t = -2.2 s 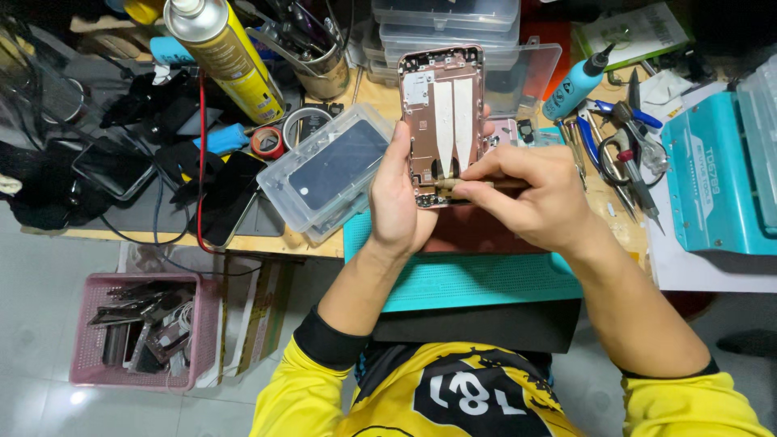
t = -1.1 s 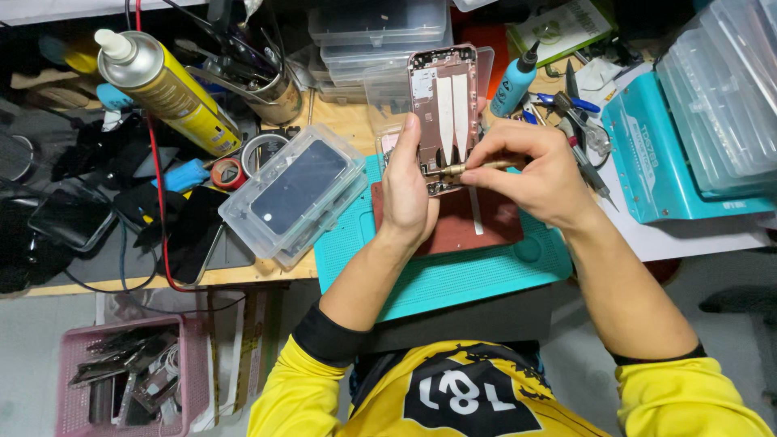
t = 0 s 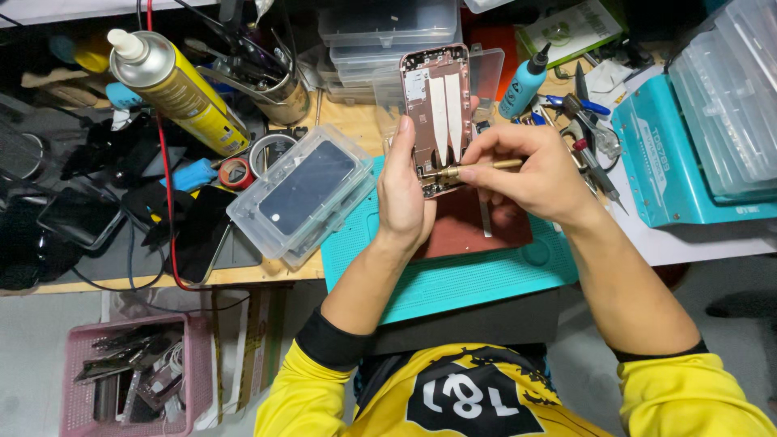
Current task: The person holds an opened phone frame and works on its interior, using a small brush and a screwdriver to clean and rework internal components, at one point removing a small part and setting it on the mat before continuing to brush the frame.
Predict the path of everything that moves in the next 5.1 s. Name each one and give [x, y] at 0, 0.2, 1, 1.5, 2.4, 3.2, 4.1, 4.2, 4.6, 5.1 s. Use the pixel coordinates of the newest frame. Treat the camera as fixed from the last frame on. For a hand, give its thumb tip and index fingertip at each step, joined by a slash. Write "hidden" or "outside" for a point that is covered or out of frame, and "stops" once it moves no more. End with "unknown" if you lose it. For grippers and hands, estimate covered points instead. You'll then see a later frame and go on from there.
rose-gold phone frame: [436, 119] [434, 118] [423, 121] [368, 129] [339, 149] [468, 187] [437, 205] stops
gold precision screwdriver: [474, 170] [471, 170] [500, 162] [517, 125] [416, 101] [521, 105] [472, 171] stops
left hand: [403, 118]/[449, 96] [401, 118]/[447, 95] [386, 119]/[434, 90] [349, 130]/[360, 100] [344, 172]/[315, 130] [400, 151]/[462, 143] [412, 168]/[428, 167] [413, 168]/[427, 168] [416, 170]/[426, 175] [418, 172]/[430, 174]
right hand: [469, 169]/[468, 167] [468, 172]/[465, 166] [490, 166]/[499, 155] [503, 130]/[508, 122] [401, 98]/[414, 92] [510, 113]/[517, 133] [466, 173]/[469, 163] [460, 174]/[468, 164] [466, 170]/[475, 161] [467, 173]/[476, 164]

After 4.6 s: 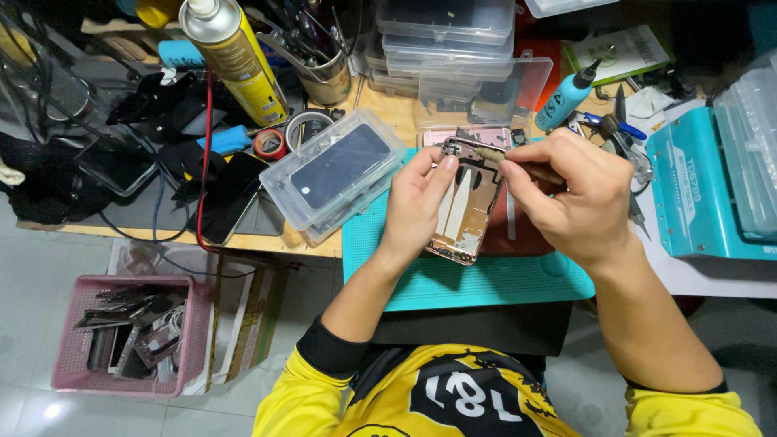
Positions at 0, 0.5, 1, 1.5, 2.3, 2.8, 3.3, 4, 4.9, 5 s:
rose-gold phone frame: [466, 202] [467, 202] [467, 201] [466, 197] [487, 195] [505, 185] [519, 185] [505, 180] [499, 177] [498, 176]
gold precision screwdriver: [516, 164] [511, 169] [509, 165] [510, 163] [530, 158] [548, 150] [574, 145] [550, 143] [544, 141] [543, 140]
left hand: [451, 160]/[460, 167] [453, 162]/[463, 166] [451, 163]/[465, 163] [455, 161]/[460, 159] [477, 160]/[477, 164] [495, 146]/[497, 141] [512, 144]/[513, 139] [497, 142]/[502, 137] [490, 141]/[493, 136] [489, 140]/[492, 135]
right hand: [506, 163]/[515, 155] [505, 167]/[516, 159] [502, 170]/[512, 160] [503, 161]/[511, 158] [521, 164]/[543, 155] [538, 150]/[564, 142] [563, 138]/[580, 138] [552, 130]/[564, 131] [548, 128]/[553, 130] [542, 132]/[552, 130]

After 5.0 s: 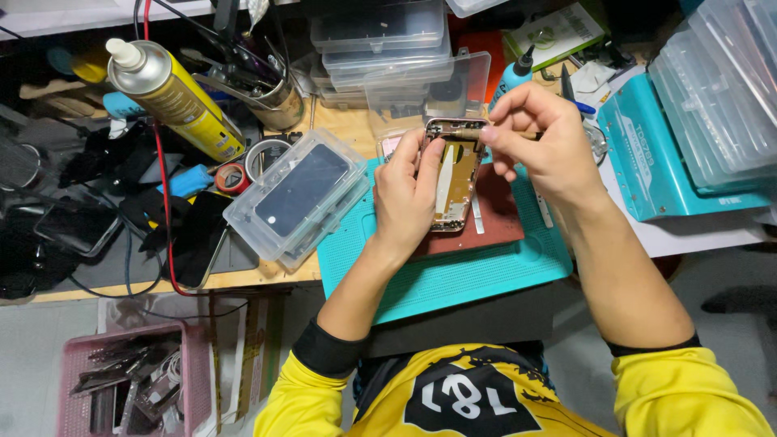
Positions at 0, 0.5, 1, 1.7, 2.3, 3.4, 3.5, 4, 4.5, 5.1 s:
rose-gold phone frame: [454, 176] [450, 178] [441, 180] [318, 200] [330, 194] [428, 171] [428, 172] [431, 172] [430, 169] [506, 162]
gold precision screwdriver: [490, 134] [488, 135] [486, 134] [448, 118] [393, 116] [459, 147] [459, 147] [461, 150] [461, 146] [536, 148]
left hand: [438, 143]/[441, 137] [436, 145]/[438, 145] [426, 147]/[426, 149] [295, 184]/[295, 169] [311, 188]/[291, 152] [407, 143]/[413, 123] [408, 143]/[414, 124] [410, 145]/[415, 124] [410, 139]/[407, 116] [498, 129]/[501, 94]
right hand: [488, 127]/[497, 123] [486, 130]/[497, 121] [490, 132]/[502, 128] [443, 126]/[435, 114] [386, 118]/[392, 112] [447, 146]/[456, 136] [445, 146]/[454, 137] [448, 150]/[457, 142] [448, 151]/[455, 137] [520, 148]/[524, 144]

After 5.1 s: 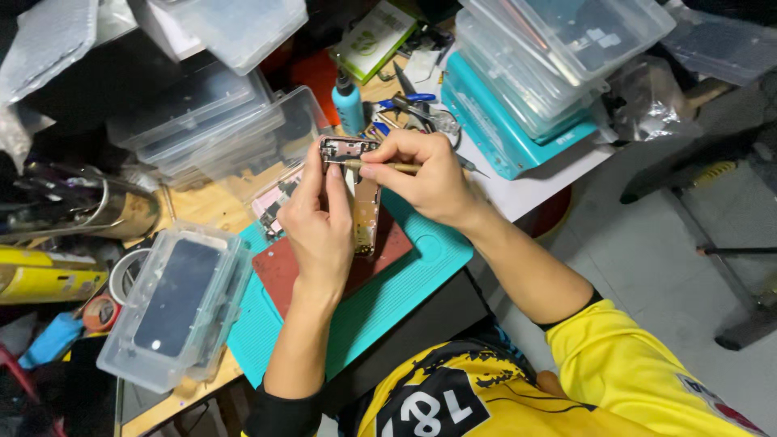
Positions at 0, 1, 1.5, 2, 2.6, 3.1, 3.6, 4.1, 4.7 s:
rose-gold phone frame: [356, 194] [420, 162] [386, 187] [320, 218] [314, 221] [312, 223] [295, 214] [223, 234] [207, 244]
gold precision screwdriver: [382, 165] [445, 140] [411, 155] [332, 182] [325, 182] [324, 183] [328, 174] [303, 160] [267, 164]
left hand: [332, 168]/[319, 135] [402, 136]/[392, 102] [365, 161]/[352, 130] [285, 202]/[272, 176] [281, 204]/[266, 179] [280, 207]/[267, 180] [274, 214]/[247, 182] [216, 255]/[168, 223] [195, 270]/[159, 241]
right hand: [368, 171]/[370, 166] [430, 146]/[436, 135] [398, 158]/[402, 155] [323, 189]/[323, 180] [314, 189]/[315, 184] [309, 189]/[310, 185] [320, 181]/[321, 168] [306, 161]/[294, 159] [262, 164]/[272, 157]

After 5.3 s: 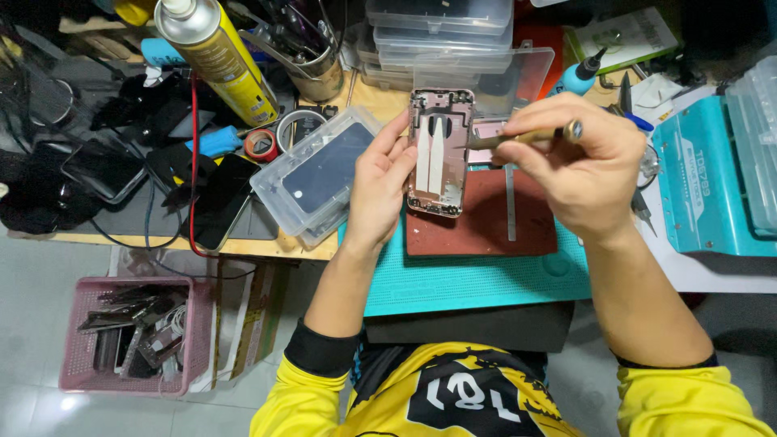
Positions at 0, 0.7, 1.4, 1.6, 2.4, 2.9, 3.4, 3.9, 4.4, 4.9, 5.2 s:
rose-gold phone frame: [439, 152] [465, 168] [466, 170] [465, 169] [483, 164] [480, 154] [485, 157] stops
gold precision screwdriver: [522, 137] [497, 174] [496, 174] [494, 174] [512, 160] [509, 161] [516, 159] stops
left hand: [416, 148]/[415, 107] [439, 157]/[443, 118] [439, 159]/[443, 122] [438, 158]/[440, 121] [459, 150]/[462, 111] [453, 144]/[453, 100] [462, 147]/[463, 107] stops
right hand: [506, 146]/[517, 133] [490, 178]/[491, 159] [490, 178]/[491, 161] [487, 179]/[488, 160] [499, 157]/[511, 152] [492, 160]/[500, 151] [502, 161]/[510, 147] [501, 152]/[509, 150] [503, 159]/[512, 151] stops

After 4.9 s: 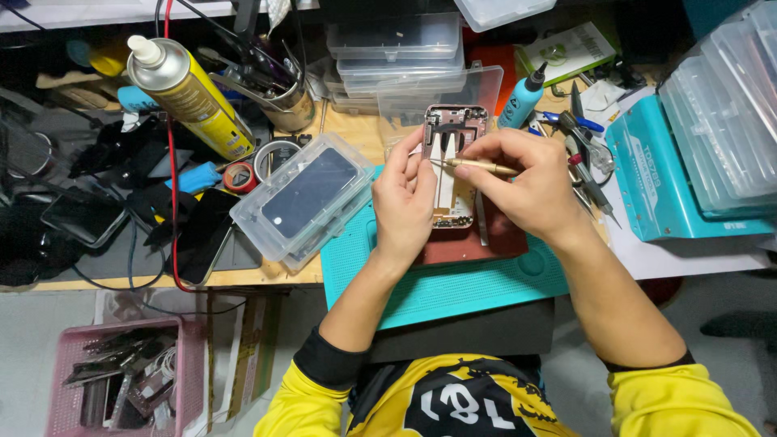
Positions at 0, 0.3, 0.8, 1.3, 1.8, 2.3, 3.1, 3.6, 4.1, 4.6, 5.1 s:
rose-gold phone frame: [452, 169] [451, 168] [456, 161] [456, 160] [454, 160] [455, 161] [385, 157] [374, 156] [362, 159] [424, 152] [453, 155]
gold precision screwdriver: [477, 165] [478, 163] [486, 159] [486, 158] [487, 159] [486, 160] [505, 144] [480, 134] [438, 105] [493, 107] [510, 145]
left hand: [429, 162]/[426, 130] [431, 158]/[426, 125] [437, 151]/[433, 116] [436, 152]/[431, 117] [435, 151]/[432, 114] [435, 152]/[432, 116] [367, 165]/[352, 128] [356, 166]/[339, 128] [345, 168]/[327, 131] [404, 153]/[396, 113] [430, 152]/[426, 114]
right hand: [465, 165]/[470, 156] [467, 165]/[469, 154] [471, 160]/[471, 149] [469, 161]/[469, 150] [471, 163]/[469, 150] [470, 163]/[467, 151] [494, 146]/[489, 138] [472, 146]/[461, 126] [425, 107]/[430, 115] [473, 109]/[474, 109] [498, 150]/[500, 134]

